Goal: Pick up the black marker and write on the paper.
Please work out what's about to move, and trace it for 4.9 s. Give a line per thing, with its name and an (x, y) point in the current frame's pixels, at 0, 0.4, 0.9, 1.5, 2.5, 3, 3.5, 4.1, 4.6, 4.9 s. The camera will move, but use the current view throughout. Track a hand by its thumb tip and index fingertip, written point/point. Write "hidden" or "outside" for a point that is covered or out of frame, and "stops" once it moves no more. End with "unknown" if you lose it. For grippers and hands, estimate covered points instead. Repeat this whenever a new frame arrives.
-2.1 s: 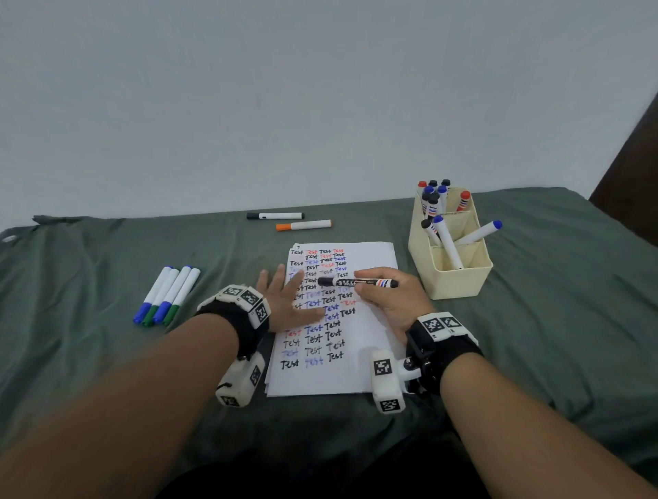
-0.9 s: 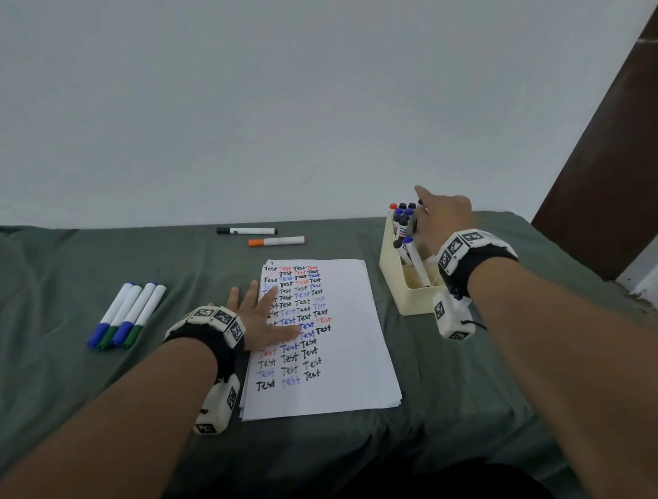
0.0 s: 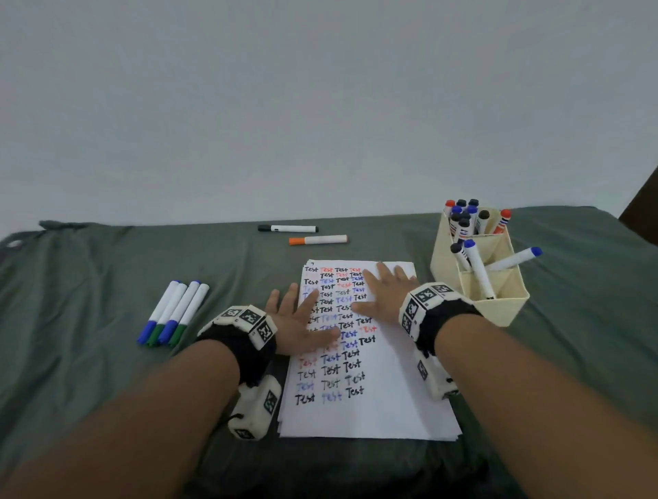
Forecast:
black marker with plain white barrel: (289, 228) (289, 228) (289, 235) (332, 241) (340, 266) (346, 265) (350, 246) (394, 264) (404, 308) (401, 310)
black marker cap: (264, 228) hidden hidden hidden (258, 278) (270, 291) stops
left hand: (338, 335)/(314, 291) (294, 250)/(278, 237) (274, 238)/(272, 228) (313, 251)/(313, 249) (257, 286)/(258, 269) (272, 297)/(282, 275) (337, 379)/(325, 310) (342, 382)/(324, 311) stops
right hand: (352, 305)/(366, 269) (343, 301)/(365, 269) (348, 307)/(364, 269) (356, 284)/(364, 233) (359, 276)/(366, 280) (358, 274)/(367, 277) (370, 263)/(341, 244) (394, 248)/(381, 256) (378, 317)/(392, 311) (377, 319)/(388, 317)

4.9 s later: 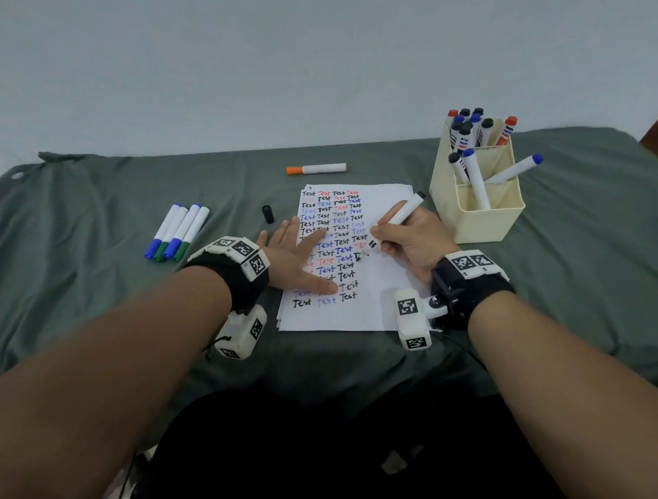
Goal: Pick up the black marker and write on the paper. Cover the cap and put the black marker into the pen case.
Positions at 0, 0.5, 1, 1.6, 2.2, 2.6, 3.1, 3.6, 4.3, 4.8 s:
black marker with plain white barrel: (395, 221) (393, 223) (398, 222) (403, 219) (405, 218) (405, 220) (409, 216) (399, 211) (390, 212) (387, 210)
black marker cap: (268, 214) (268, 214) (268, 214) (268, 214) (268, 214) (268, 214) (268, 214) (268, 214) (308, 205) (338, 202)
left hand: (338, 288)/(323, 230) (338, 288)/(322, 230) (338, 289)/(322, 230) (338, 289)/(322, 230) (338, 288)/(323, 230) (337, 289)/(322, 230) (337, 290)/(323, 231) (322, 243)/(308, 222) (299, 204)/(302, 198) (330, 204)/(334, 197)
right hand: (371, 232)/(382, 228) (368, 232)/(377, 228) (373, 234)/(384, 229) (380, 231)/(392, 225) (383, 232)/(396, 225) (384, 234)/(396, 226) (388, 229)/(401, 220) (393, 205)/(390, 206) (389, 213)/(393, 206) (388, 214)/(391, 207)

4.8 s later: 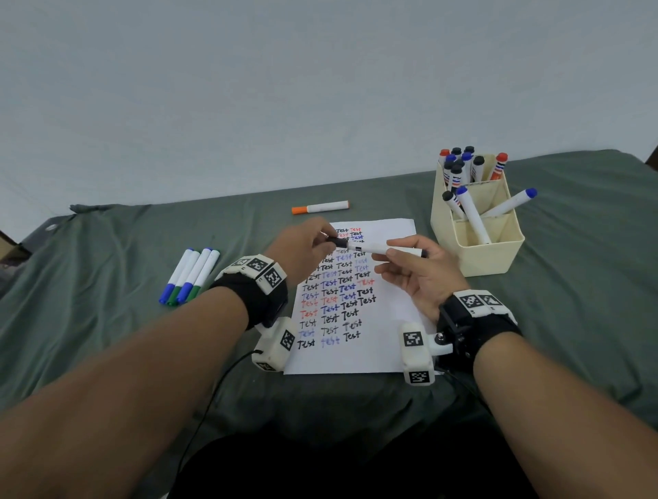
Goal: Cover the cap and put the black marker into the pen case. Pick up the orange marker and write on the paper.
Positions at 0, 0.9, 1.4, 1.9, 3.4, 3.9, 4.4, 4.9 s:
black marker with plain white barrel: (387, 249) (391, 248) (376, 257) (378, 251) hidden hidden hidden hidden
black marker cap: (339, 242) (349, 243) (338, 262) (339, 250) hidden hidden hidden hidden
orange marker: (321, 207) (321, 207) (321, 207) (321, 207) (321, 207) (321, 207) (323, 215) (338, 220)
left hand: (332, 244)/(335, 237) (337, 240)/(340, 241) (329, 258)/(331, 260) (336, 293)/(314, 252) (337, 292)/(316, 252) (333, 262)/(308, 246) (316, 224)/(304, 205) (315, 224)/(317, 225)
right hand: (387, 252)/(390, 245) (390, 247)/(393, 242) (373, 257)/(375, 253) (382, 254)/(390, 246) (358, 177)/(356, 141) (352, 274)/(365, 235) (350, 272)/(364, 235) (360, 249)/(359, 204)

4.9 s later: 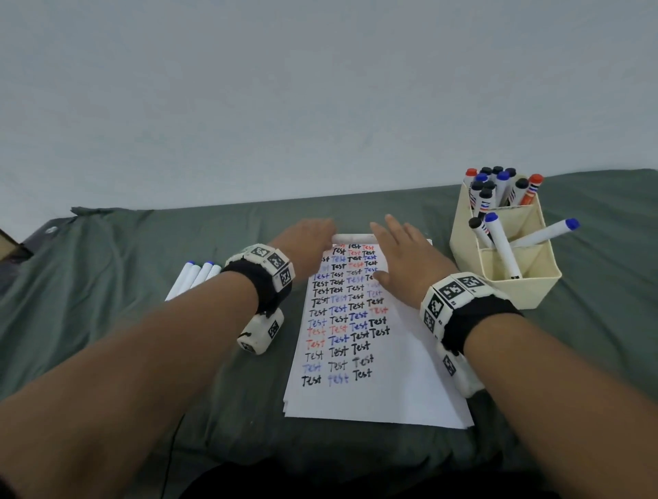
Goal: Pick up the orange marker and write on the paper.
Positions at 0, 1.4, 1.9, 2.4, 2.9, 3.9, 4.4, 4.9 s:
orange marker: (350, 239) (363, 252) (369, 231) (411, 266) (414, 303) (413, 303) (416, 303) (422, 303)
left hand: (324, 241)/(327, 243) (317, 277)/(311, 249) (355, 344)/(340, 284) stops
right hand: (373, 272)/(373, 223) (374, 259)/(385, 266) (373, 259)/(357, 236) (398, 266)/(390, 271) (383, 315)/(397, 314) (386, 316)/(392, 316) (391, 315)/(397, 315) (394, 314)/(401, 314)

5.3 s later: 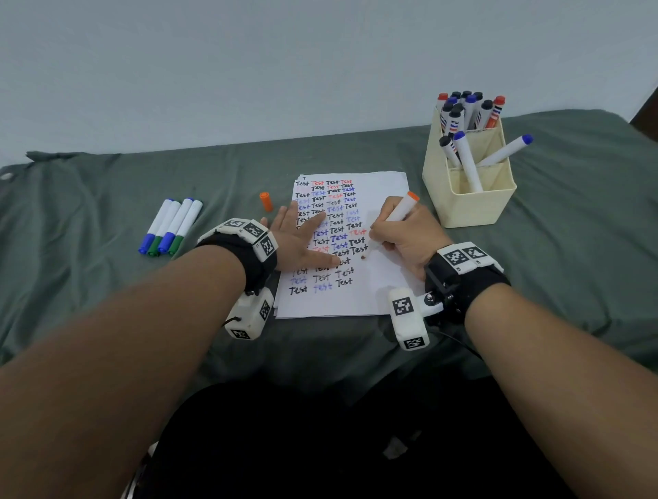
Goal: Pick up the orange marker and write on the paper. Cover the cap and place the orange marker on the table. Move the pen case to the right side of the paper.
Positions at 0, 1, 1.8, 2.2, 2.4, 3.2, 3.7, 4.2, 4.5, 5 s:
orange marker: (396, 216) (385, 211) (375, 207) (375, 207) (372, 206) (316, 194) (154, 208) (140, 217) (150, 219) (149, 223)
orange marker cap: (266, 202) (266, 202) (312, 200) (336, 202) (339, 201) (287, 201) hidden hidden hidden hidden
left hand: (337, 262)/(321, 215) (325, 249)/(317, 215) (308, 194)/(308, 194) (327, 197)/(333, 198) (328, 193)/(336, 198) (293, 206)/(288, 206) (139, 224)/(143, 212) (129, 226)/(131, 217) (140, 233)/(143, 224) (172, 219)/(167, 216)
right hand: (373, 236)/(380, 232) (365, 211)/(366, 207) (368, 211)/(370, 202) (366, 209)/(368, 200) (369, 204)/(368, 198) (354, 212)/(372, 194) (335, 241)/(347, 220) (334, 238)/(341, 214) stops

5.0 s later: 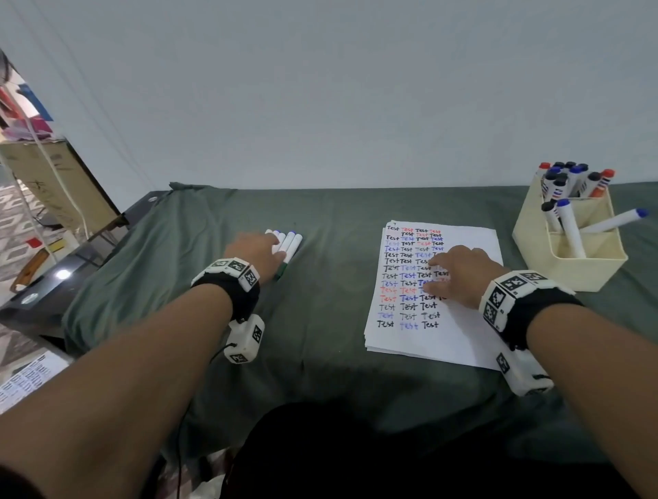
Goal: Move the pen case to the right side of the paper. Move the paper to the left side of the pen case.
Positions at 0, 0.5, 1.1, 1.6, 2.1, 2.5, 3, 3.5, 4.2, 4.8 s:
cream pen case: (570, 240) (570, 240) (558, 224) (527, 187) (512, 175) (510, 175) (518, 181) stops
left hand: (282, 249)/(275, 245) (425, 302)/(397, 255) (426, 306)/(396, 260) (419, 301)/(397, 260) (419, 302)/(397, 262) (418, 303)/(396, 262) (419, 301)/(398, 259) (406, 296)/(382, 303) (385, 306)/(388, 307) (386, 301)/(393, 289)
right hand: (421, 284)/(429, 262) (538, 240)/(560, 225) (540, 246)/(591, 237) (506, 201)/(554, 197) (485, 193)/(542, 184) (489, 198)/(541, 185) (487, 241)/(512, 229) (498, 315)/(528, 325) (499, 324)/(515, 328) (500, 324)/(506, 299)

